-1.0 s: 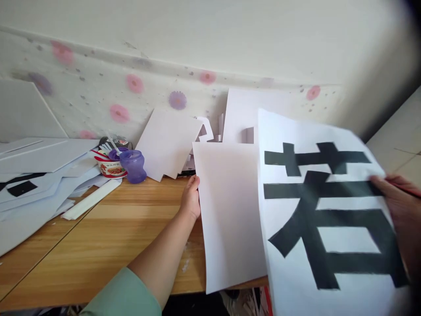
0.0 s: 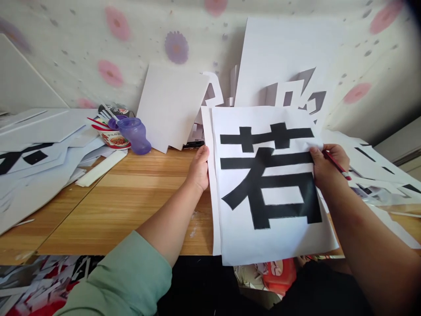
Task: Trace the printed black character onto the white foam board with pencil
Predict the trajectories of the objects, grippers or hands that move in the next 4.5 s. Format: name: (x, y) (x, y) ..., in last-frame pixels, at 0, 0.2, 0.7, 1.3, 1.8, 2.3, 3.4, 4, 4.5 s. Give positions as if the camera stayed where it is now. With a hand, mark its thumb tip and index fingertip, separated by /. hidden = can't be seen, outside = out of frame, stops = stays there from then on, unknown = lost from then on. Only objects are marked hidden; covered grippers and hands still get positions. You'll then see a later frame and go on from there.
white foam board: (212, 180) (213, 185) (215, 187) (216, 186) (218, 188) (220, 194) (228, 190) (244, 251) (244, 251)
paper printed with black character: (270, 180) (269, 181) (269, 179) (264, 180) (262, 184) (264, 191) (275, 187) (275, 189) (266, 184)
red pencil: (335, 164) (333, 160) (327, 160) (316, 156) (302, 159) (303, 160) (298, 250) (303, 234) (293, 222)
left hand: (209, 145)/(211, 147) (212, 145)/(214, 149) (213, 146)/(216, 147) (215, 146)/(218, 146) (216, 146)/(219, 146) (220, 148)/(222, 146) (251, 198)/(252, 181) (259, 225)/(252, 218) (249, 215)/(235, 209)
right hand: (309, 150)/(317, 151) (307, 147)/(314, 148) (306, 148)/(312, 149) (303, 148)/(309, 149) (296, 150)/(304, 147) (288, 153)/(302, 155) (281, 266)/(269, 226) (284, 230)/(290, 235) (284, 222)/(291, 221)

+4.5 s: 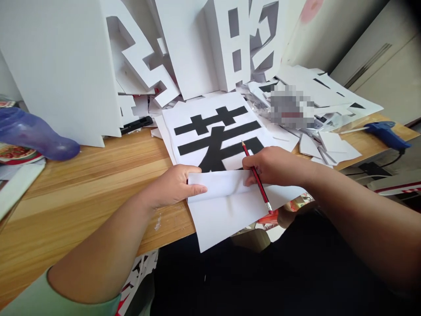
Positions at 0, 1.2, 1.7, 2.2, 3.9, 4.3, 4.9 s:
paper printed with black character: (222, 147) (228, 158) (219, 156) (221, 158) (219, 159) (215, 160) (218, 160)
red pencil: (257, 177) (251, 219) (261, 208) (259, 206) (256, 219) (258, 217) (254, 219)
left hand: (209, 189)/(194, 188) (197, 209)/(203, 212) (181, 206)/(194, 188) (187, 185)/(191, 195) unknown
right hand: (248, 180)/(254, 176) (245, 208)/(232, 207) (244, 202)/(241, 202) (244, 202)/(244, 201) (248, 211)/(230, 206) (251, 209)/(235, 208) (250, 210)/(226, 206)

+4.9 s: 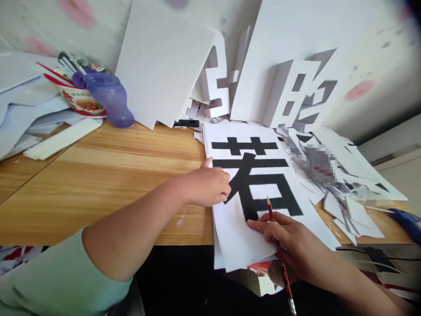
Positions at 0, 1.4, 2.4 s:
red pencil: (280, 255) (246, 155) (245, 164)
left hand: (227, 195)/(223, 203) (259, 230)/(254, 192) (260, 229)/(253, 191)
right hand: (275, 243)/(253, 229) (227, 154)/(227, 158) (227, 166)/(230, 169)

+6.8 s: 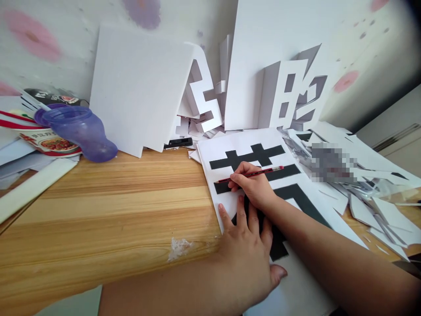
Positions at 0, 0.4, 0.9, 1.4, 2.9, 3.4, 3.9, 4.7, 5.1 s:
red pencil: (250, 175) (252, 177) (263, 174) (225, 154) hidden hidden (351, 224) (261, 206) (269, 205)
left hand: (293, 270)/(269, 216) (290, 268)/(269, 217) (291, 269)/(270, 216) (291, 270)/(271, 217) (287, 270)/(273, 232) (288, 271)/(270, 235) (290, 270)/(269, 217) (286, 268)/(268, 228) (285, 270)/(267, 223)
right hand: (230, 175)/(237, 179) (232, 178)/(238, 181) (243, 173)/(249, 178) (220, 152)/(212, 150) unknown

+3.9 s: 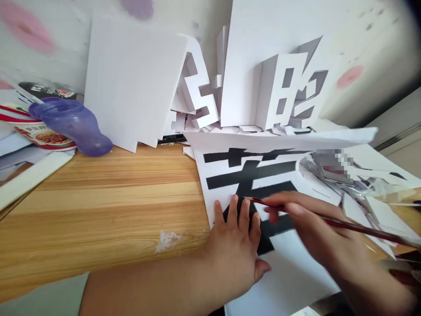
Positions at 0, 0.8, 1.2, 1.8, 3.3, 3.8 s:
red pencil: (329, 221) (249, 202) (257, 201) (272, 200) (280, 197) (281, 199)
left hand: (273, 264)/(258, 213) (270, 262)/(256, 224) (269, 264)/(255, 218) (267, 263)/(253, 223) stops
right hand: (289, 206)/(273, 204) (229, 198)/(226, 201) (237, 194)/(235, 199) (248, 191)/(248, 195) (259, 189)/(259, 194) (260, 192)/(259, 197)

